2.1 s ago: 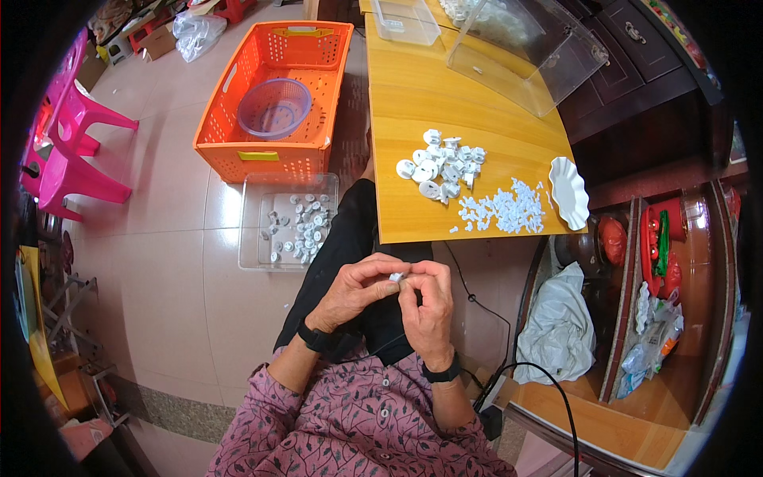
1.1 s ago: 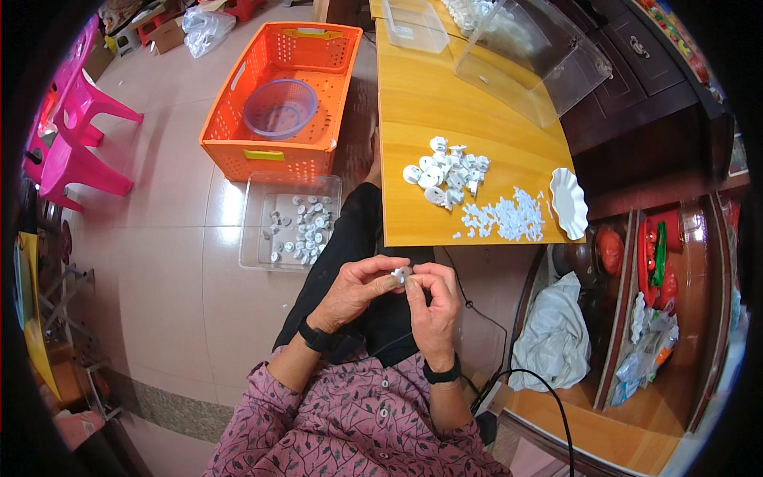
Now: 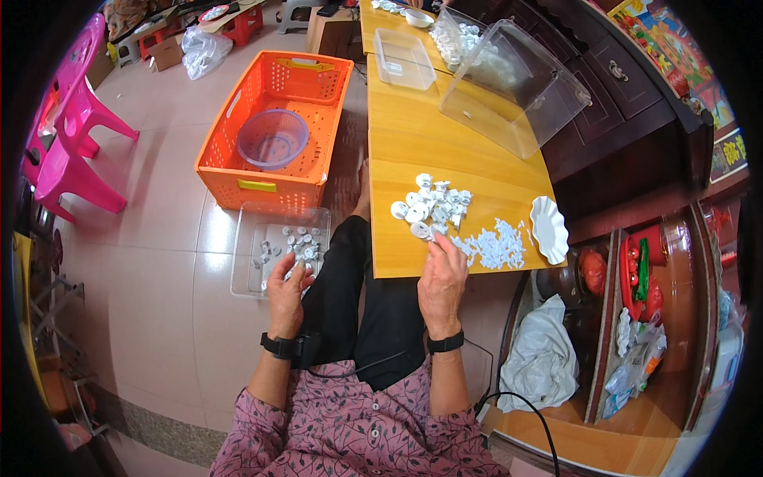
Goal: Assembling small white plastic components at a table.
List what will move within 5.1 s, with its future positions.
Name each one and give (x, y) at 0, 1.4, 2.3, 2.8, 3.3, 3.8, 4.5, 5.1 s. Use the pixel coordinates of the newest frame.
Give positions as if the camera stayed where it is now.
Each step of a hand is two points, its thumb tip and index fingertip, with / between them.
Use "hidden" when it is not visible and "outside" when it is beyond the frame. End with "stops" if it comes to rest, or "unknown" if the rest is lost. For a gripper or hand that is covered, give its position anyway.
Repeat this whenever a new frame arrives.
small white plastic pin: hidden (454, 264) (402, 303) (397, 302) (396, 302) (394, 303) (390, 301) hidden
left hand: (299, 262)/(297, 254) (380, 299)/(387, 283) (376, 299)/(386, 279) (376, 301)/(384, 284) (379, 304)/(385, 283) (381, 308)/(386, 290) stops
right hand: (432, 258)/(432, 244) (444, 282)/(443, 271) (407, 306)/(414, 292) (399, 307)/(414, 286) (397, 309)/(412, 288) (397, 309)/(411, 287) (393, 306)/(400, 297) (390, 305)/(396, 308)

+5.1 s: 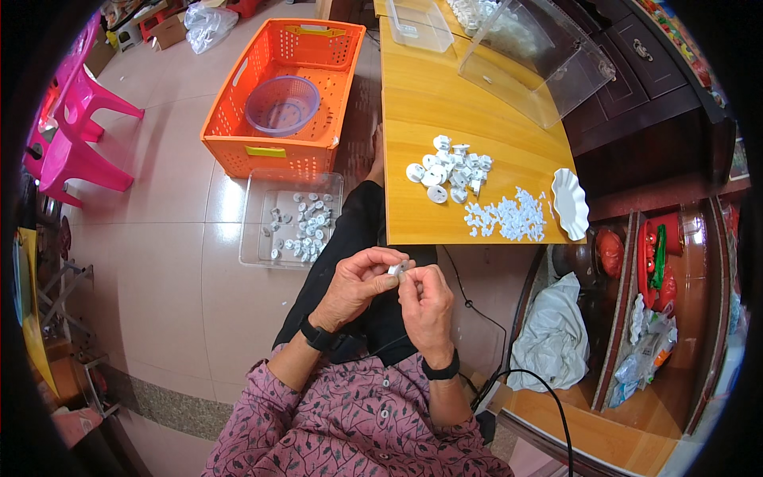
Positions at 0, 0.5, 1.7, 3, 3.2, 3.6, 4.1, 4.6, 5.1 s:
white round plastic part: (436, 194) (436, 194) (433, 211) (409, 267) stops
small white plastic pin: hidden hidden hidden (461, 228) (461, 228) (458, 228) (450, 229) (448, 229) (448, 237)
left hand: (395, 279)/(399, 261) (389, 274)/(392, 257) (337, 235)/(335, 224) (410, 267)/(412, 258) (411, 271)/(414, 261) stops
right hand: (403, 274)/(410, 277) (402, 271)/(407, 271) (441, 227)/(440, 221) (470, 248)/(472, 233) (466, 249)/(467, 234) (460, 240)/(463, 226) (457, 240)/(456, 229) (432, 243)/(443, 229) (437, 248)/(440, 239)

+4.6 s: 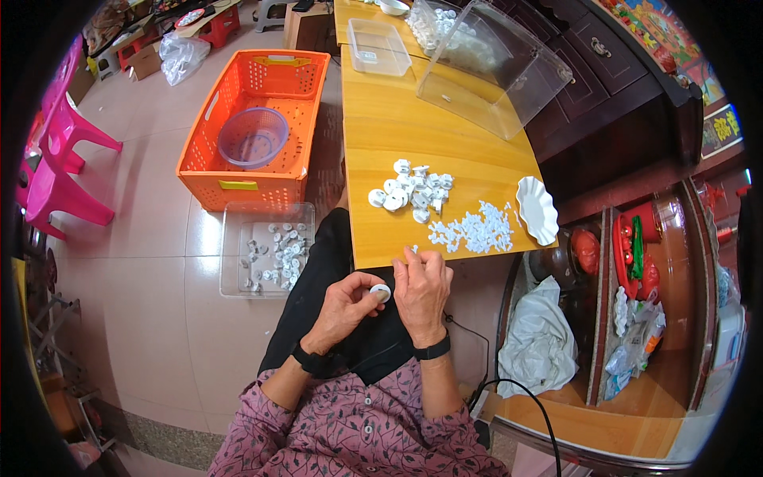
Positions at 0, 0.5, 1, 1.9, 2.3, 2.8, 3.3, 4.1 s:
small white plastic pin: (415, 249) (416, 257) (416, 264) (395, 289) (393, 289) stops
left hand: (381, 293)/(384, 285) (382, 293)/(384, 286) (382, 293)/(386, 282) (374, 288)/(383, 269) (374, 289)/(383, 270) (379, 295)/(383, 274) stops
right hand: (400, 264)/(410, 249) (406, 268)/(407, 259) (419, 267)/(421, 262) (398, 290)/(399, 288) (396, 291)/(400, 292) (393, 292)/(399, 294) (394, 296)/(402, 297) (392, 294)/(394, 295)

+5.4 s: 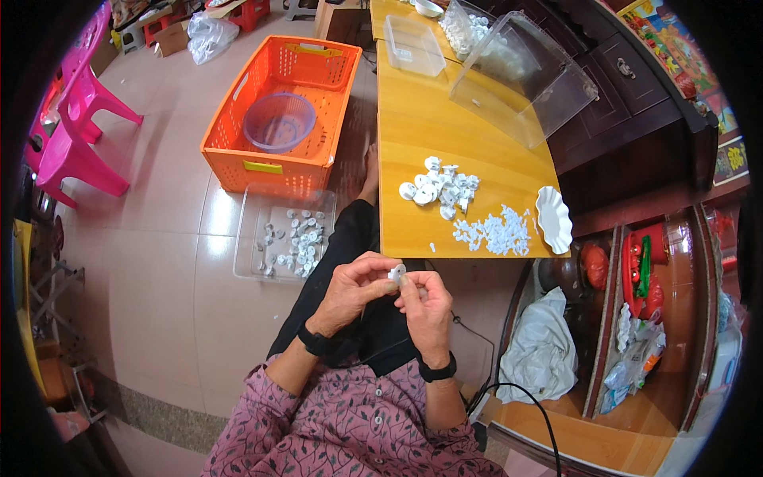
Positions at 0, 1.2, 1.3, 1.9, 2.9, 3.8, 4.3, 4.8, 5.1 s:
white round plastic part: (423, 197) (427, 201) (428, 202) (383, 260) (383, 265) (395, 281) (396, 287) (394, 278) (395, 278)
small white plastic pin: (432, 247) (432, 247) (432, 247) (432, 247) (430, 250) hidden hidden (406, 283) (403, 284)
left hand: (392, 283)/(399, 265) (355, 253)/(355, 245) (356, 255)/(357, 246) (367, 256)/(382, 247) (371, 264)/(382, 249) (388, 279)/(400, 265) (389, 282)/(402, 272) (383, 281)/(394, 261) (384, 283)/(396, 261)
right hand: (405, 278)/(405, 279) (429, 233)/(429, 213) (429, 233)/(429, 212) (393, 284)/(388, 266) (434, 263)/(435, 248) (409, 275)/(409, 268) (406, 278)/(403, 265) (412, 283)/(415, 277) (407, 283)/(409, 279)

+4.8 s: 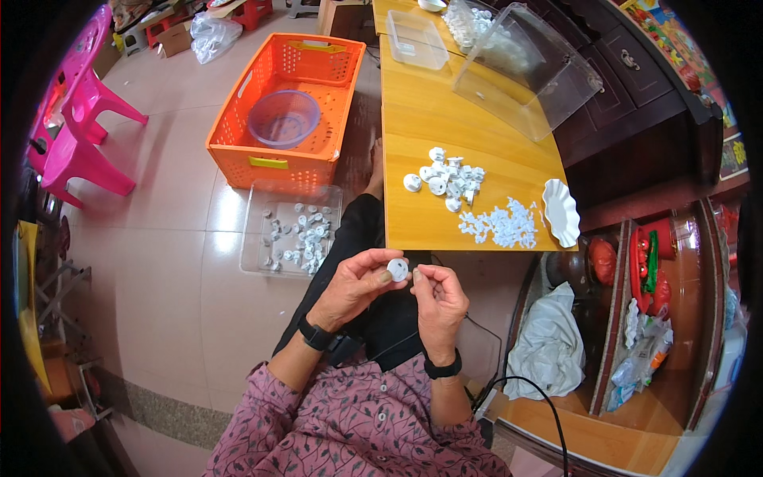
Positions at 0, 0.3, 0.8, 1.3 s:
left hand: (386, 273)/(397, 253) (388, 275)/(400, 253) (392, 278)/(403, 255) (397, 288)/(402, 260)

